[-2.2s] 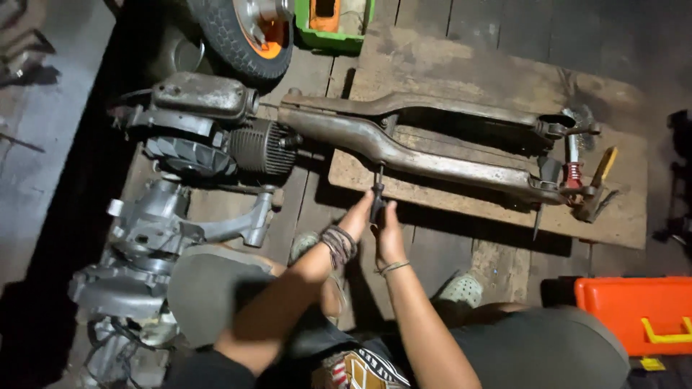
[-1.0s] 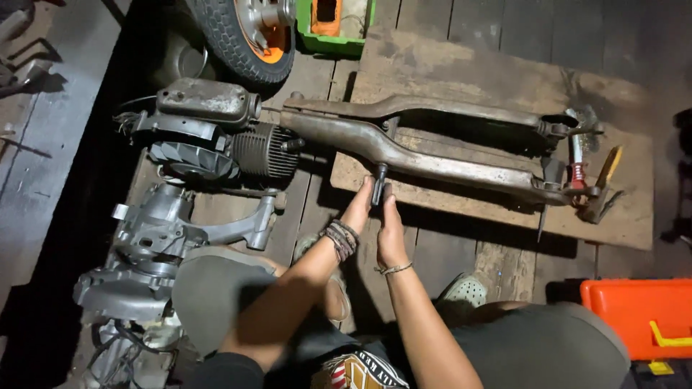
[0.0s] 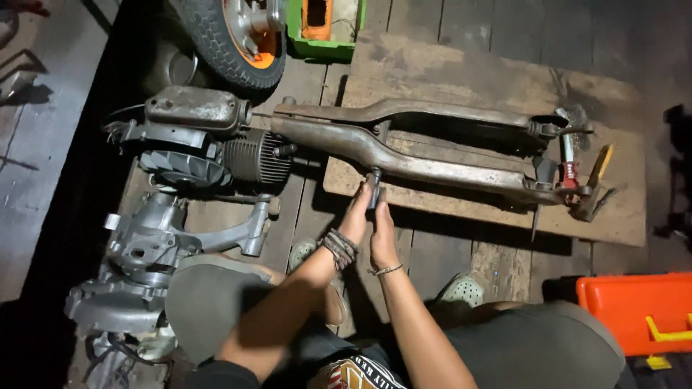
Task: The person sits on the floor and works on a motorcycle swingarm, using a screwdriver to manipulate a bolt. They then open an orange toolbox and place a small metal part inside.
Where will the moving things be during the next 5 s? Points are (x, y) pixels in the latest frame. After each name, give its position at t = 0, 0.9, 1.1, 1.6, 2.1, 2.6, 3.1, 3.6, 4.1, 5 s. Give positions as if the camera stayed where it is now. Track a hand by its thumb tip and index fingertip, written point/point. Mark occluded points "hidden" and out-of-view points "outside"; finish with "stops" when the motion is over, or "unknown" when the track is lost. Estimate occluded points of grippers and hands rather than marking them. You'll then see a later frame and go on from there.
black-handled screwdriver: (374, 192) (375, 191) (372, 189) (371, 194) (379, 207) (536, 201) (564, 196) (552, 173) stops
dark metal pliers: (602, 201) (602, 201) (602, 201) (602, 201) (602, 201) (602, 201) (602, 201) (600, 198) (587, 196) (372, 189)
left hand: (373, 178)/(375, 175) (371, 188)/(372, 176) (368, 178)/(369, 172) (364, 186)/(371, 183) (368, 200)/(377, 202) (428, 178)/(440, 181) (493, 188)/(498, 191) (450, 174)/(452, 175) (417, 172)/(416, 169) (327, 160)/(327, 156)
right hand: (382, 201)/(379, 187) (379, 209)/(377, 196) (371, 207)/(370, 190) (380, 205)/(373, 191) (383, 227)/(388, 225) (542, 225)/(539, 225) (557, 205)/(562, 208) (596, 210)/(595, 215) (560, 199)/(570, 201) (375, 202)/(376, 198)

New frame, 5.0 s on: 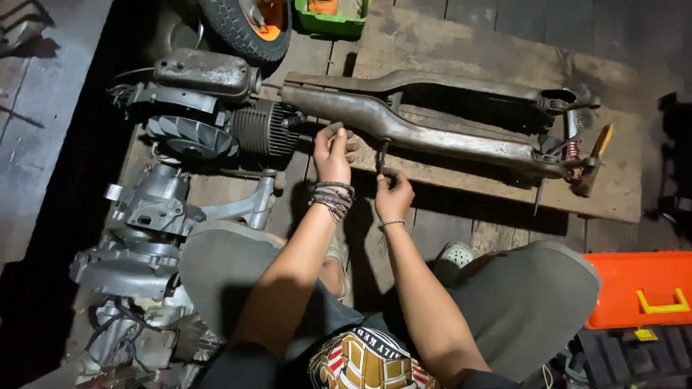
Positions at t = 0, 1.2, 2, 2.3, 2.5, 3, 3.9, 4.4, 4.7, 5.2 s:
left hand: (342, 129)/(340, 126) (347, 152)/(346, 150) (379, 161)/(373, 159) (385, 159)/(377, 158) (390, 157)/(383, 159) (387, 153)/(383, 155) (369, 164)/(367, 164) (369, 156)/(367, 156) stops
right hand: (384, 176)/(386, 172) (379, 165)/(371, 166) (376, 172)/(372, 174) (377, 173)/(372, 179) (380, 174)/(376, 180) (387, 173)/(380, 175) (379, 167)/(377, 169) (385, 163)/(376, 170) (383, 161)/(372, 171) (387, 167)/(378, 176)

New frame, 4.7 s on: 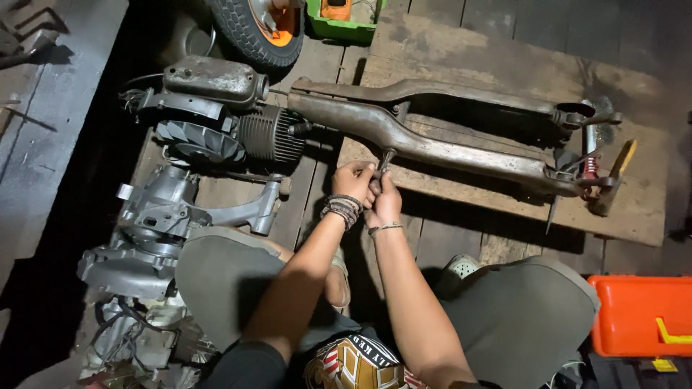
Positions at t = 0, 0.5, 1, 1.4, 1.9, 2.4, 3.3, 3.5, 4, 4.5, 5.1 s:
left hand: (369, 162)/(369, 164) (369, 162)/(369, 162) (367, 160)/(368, 162) (355, 151)/(355, 153) (357, 154)/(357, 154) (356, 156)/(355, 155) (358, 158)/(357, 157) (356, 158)/(356, 157) (358, 157)/(357, 158) (382, 155)/(388, 162) (383, 151)/(387, 160)
right hand: (387, 171)/(376, 181) (391, 177)/(382, 186) (386, 177)/(383, 179) (379, 179)/(374, 187) (383, 177)/(377, 178) (394, 176)/(380, 173) (389, 171)/(376, 170) (389, 168)/(377, 170) (393, 157)/(378, 158) (388, 171)/(386, 166) (389, 172)/(387, 164)

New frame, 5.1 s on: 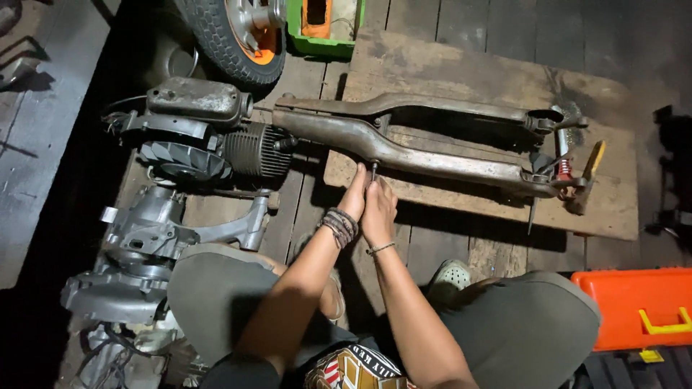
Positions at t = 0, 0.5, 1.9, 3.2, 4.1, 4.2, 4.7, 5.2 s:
left hand: (368, 162)/(372, 170) (370, 160)/(374, 170) (367, 159)/(368, 166) (351, 159)/(369, 167) (360, 158)/(375, 165) (369, 160)/(379, 165) (366, 166)/(377, 169) (351, 167)/(376, 168)
right hand: (375, 183)/(373, 175) (374, 182)/(370, 177) (380, 183)/(376, 178) (389, 181)/(379, 173) (389, 169)/(370, 164) (389, 168)/(369, 163) (392, 167)/(370, 162) (396, 174)/(384, 171)

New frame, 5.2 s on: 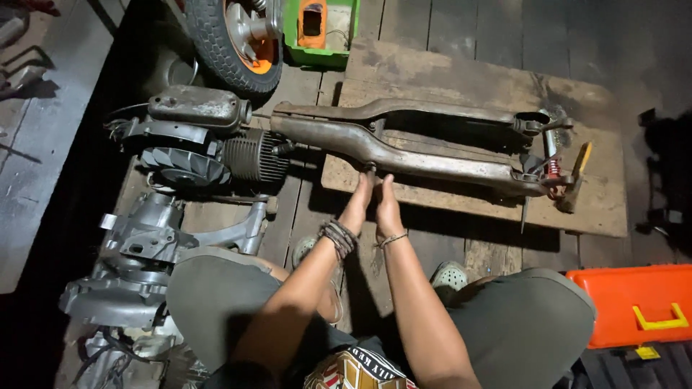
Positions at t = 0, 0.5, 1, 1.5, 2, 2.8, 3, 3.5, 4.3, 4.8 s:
right hand: (391, 177)/(380, 175) (391, 174)/(382, 175) (379, 175)/(369, 173) (384, 182)/(372, 180) (378, 183)/(367, 181) (378, 185)/(362, 185) (377, 178)/(359, 180) (381, 178)/(359, 180) (378, 183)/(355, 195) (376, 188)/(367, 189)

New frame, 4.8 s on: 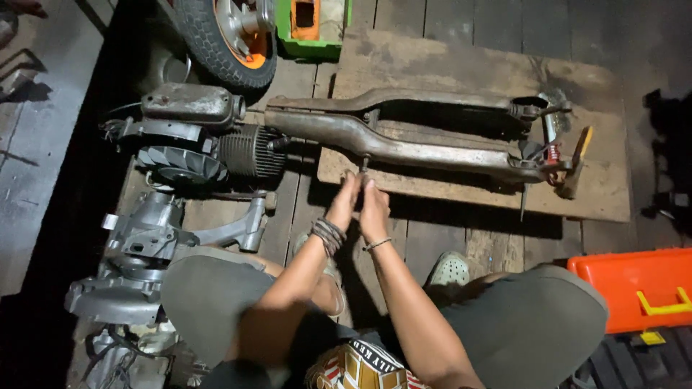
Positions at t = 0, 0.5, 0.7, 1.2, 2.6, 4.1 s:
dark metal pliers: (363, 173) (364, 174) (364, 173) (370, 176) (363, 173) (381, 200)
left hand: (351, 169)/(361, 171) (353, 164)/(363, 166) (349, 163)/(362, 166) (335, 159)/(347, 166) (349, 165)/(353, 136) (345, 165)/(351, 134)
right hand: (371, 178)/(363, 179) (371, 174)/(367, 179) (372, 177)/(366, 177) (366, 182)/(373, 172) (365, 172)/(356, 174) (385, 208)/(381, 210)

